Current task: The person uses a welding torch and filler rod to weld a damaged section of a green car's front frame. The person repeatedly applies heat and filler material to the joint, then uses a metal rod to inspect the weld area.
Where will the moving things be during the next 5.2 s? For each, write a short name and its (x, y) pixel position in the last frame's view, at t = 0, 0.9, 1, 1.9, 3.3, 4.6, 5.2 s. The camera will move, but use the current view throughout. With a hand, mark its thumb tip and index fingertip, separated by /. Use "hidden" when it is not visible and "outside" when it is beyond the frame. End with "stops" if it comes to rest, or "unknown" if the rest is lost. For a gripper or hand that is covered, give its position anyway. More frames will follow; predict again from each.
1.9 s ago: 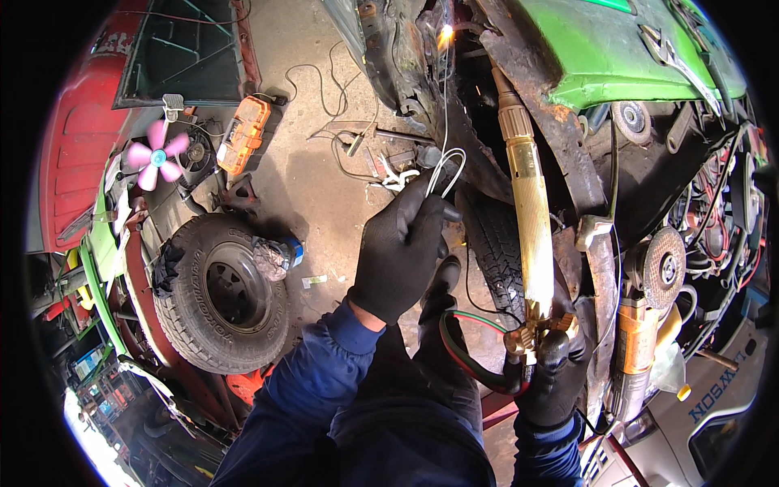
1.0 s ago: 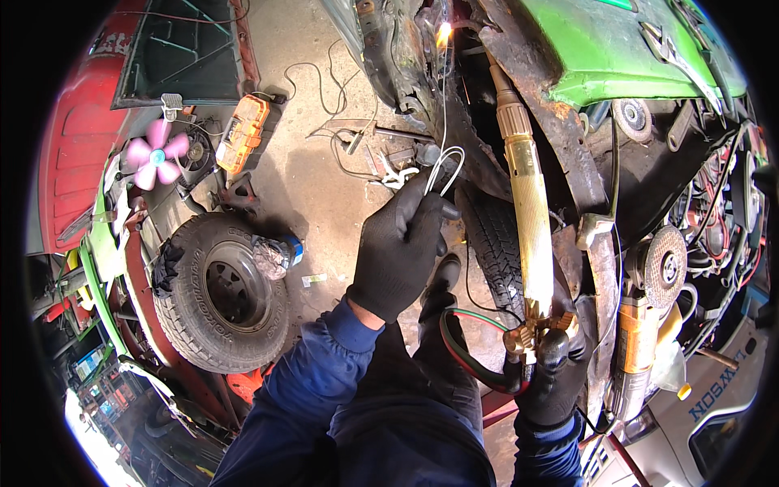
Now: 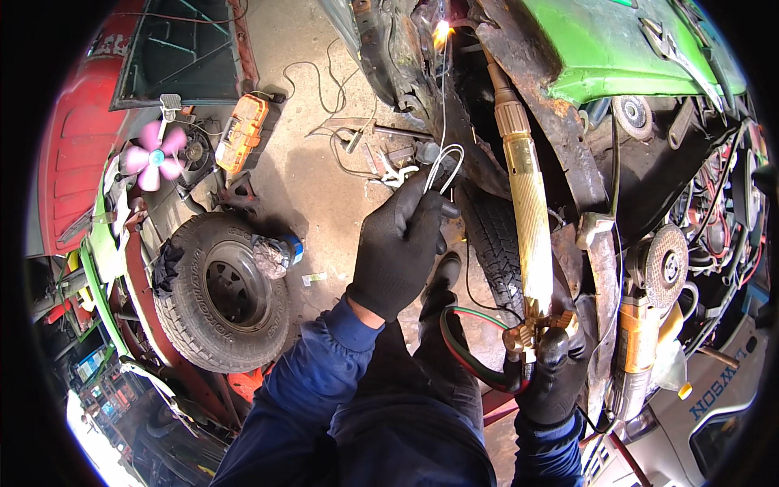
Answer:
brass welding torch: (529, 209) (528, 214) (528, 214) (528, 212) (304, 274) (658, 406) (633, 385)
looped filler wire: (444, 159) (442, 165) (442, 165) (442, 158) (270, 260) (436, 267) (436, 256)
left hand: (436, 199)/(441, 169) (435, 205)/(440, 176) (435, 205)/(440, 175) (435, 196)/(440, 168) (279, 260)/(307, 251) (428, 435)/(488, 333) (411, 333)/(437, 281)
right hand: (560, 332)/(534, 305) (559, 334)/(538, 302) (557, 334)/(538, 302) (559, 330)/(536, 299) (407, 380)/(448, 305) outside (619, 417)/(616, 411)

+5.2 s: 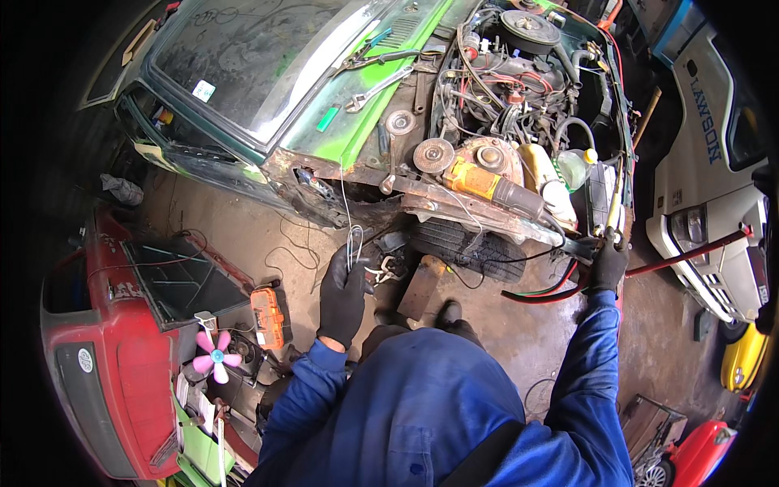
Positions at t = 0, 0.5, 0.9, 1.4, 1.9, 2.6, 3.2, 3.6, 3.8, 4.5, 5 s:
looped filler wire: (353, 240) (380, 169) (399, 116) (382, 149) stops
straight metal rod: (383, 142) (383, 142) (383, 142) (383, 142) (383, 134) (346, 290) (314, 368) (316, 365) (324, 379) hidden hidden
left hand: (360, 264)/(359, 246) (370, 198)/(368, 173) (405, 135)/(398, 119) (399, 174)/(397, 166) (383, 165)/(382, 152) (338, 322)/(344, 312) (322, 378)/(321, 382) (321, 383)/(321, 387) (322, 400)/(325, 404) (291, 394)/(294, 398) (250, 358)/(254, 361)
right hand: (611, 230)/(610, 232) (593, 228)/(617, 225) (568, 242)/(593, 225) (472, 115)/(480, 89) (656, 167)/(661, 146) (502, 332)/(507, 328) (498, 379)/(500, 381) (469, 379)/(473, 381) (480, 411)/(484, 411) (454, 458)/(450, 452) (439, 484)/(437, 475)

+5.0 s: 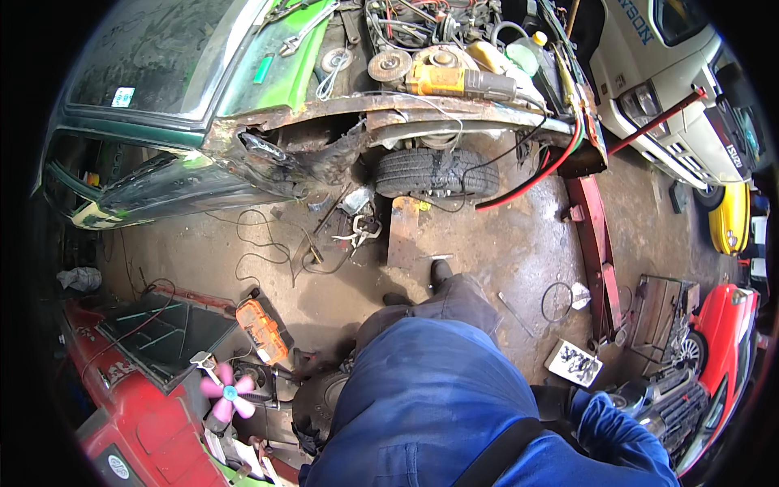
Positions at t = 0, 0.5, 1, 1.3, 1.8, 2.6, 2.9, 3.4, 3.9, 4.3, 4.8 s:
straight metal rod: hidden hidden hidden hidden (374, 418) (378, 380) (391, 393) (346, 360) (292, 255) (307, 295) (343, 334)
left hand: (262, 373)/(267, 375) (271, 364)/(276, 367) (309, 391)/(314, 393) (329, 396)/(334, 398) (367, 415)/(371, 417) (392, 398)/(397, 401) (411, 408)/(414, 409) (359, 380)/(360, 384) (292, 279)/(294, 283) (305, 317)/(307, 321) (354, 357)/(357, 358)
right hand: (515, 418)/(507, 411) (512, 431)/(497, 426) (542, 413)/(529, 412) (543, 400)/(532, 400) (553, 391)/(544, 392) (544, 299)/(540, 290) (515, 280)/(511, 264) (476, 282)/(478, 267) (434, 301)/(445, 289) (429, 282)/(439, 269) (483, 285)/(483, 271)

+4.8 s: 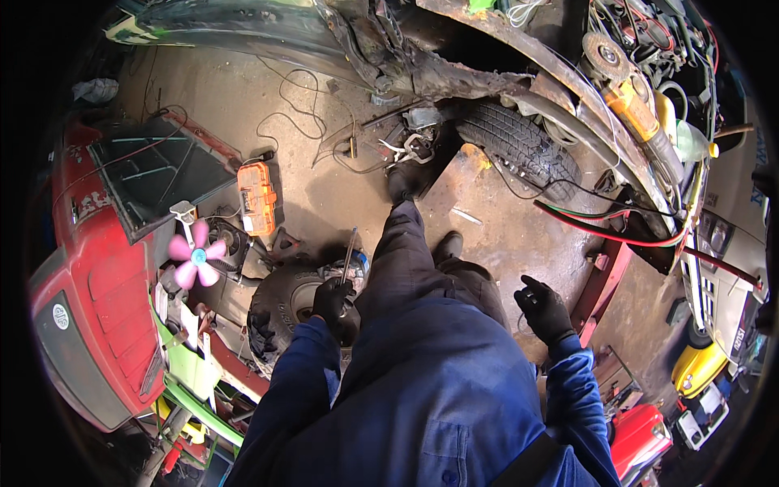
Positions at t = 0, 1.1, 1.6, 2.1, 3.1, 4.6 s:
straight metal rod: (349, 256) (321, 218) (329, 218) (306, 248) (393, 211) (396, 238)
left hand: (349, 283)/(350, 285) (304, 243)/(304, 244) (311, 249)/(314, 246) (300, 273)/(299, 272) (396, 249)/(394, 248) (409, 271)/(409, 272)
right hand: (518, 299)/(523, 282) (416, 355)/(415, 351) (440, 351)/(442, 347) (474, 332)/(483, 322) (631, 156)/(649, 123) (654, 155)/(661, 130)

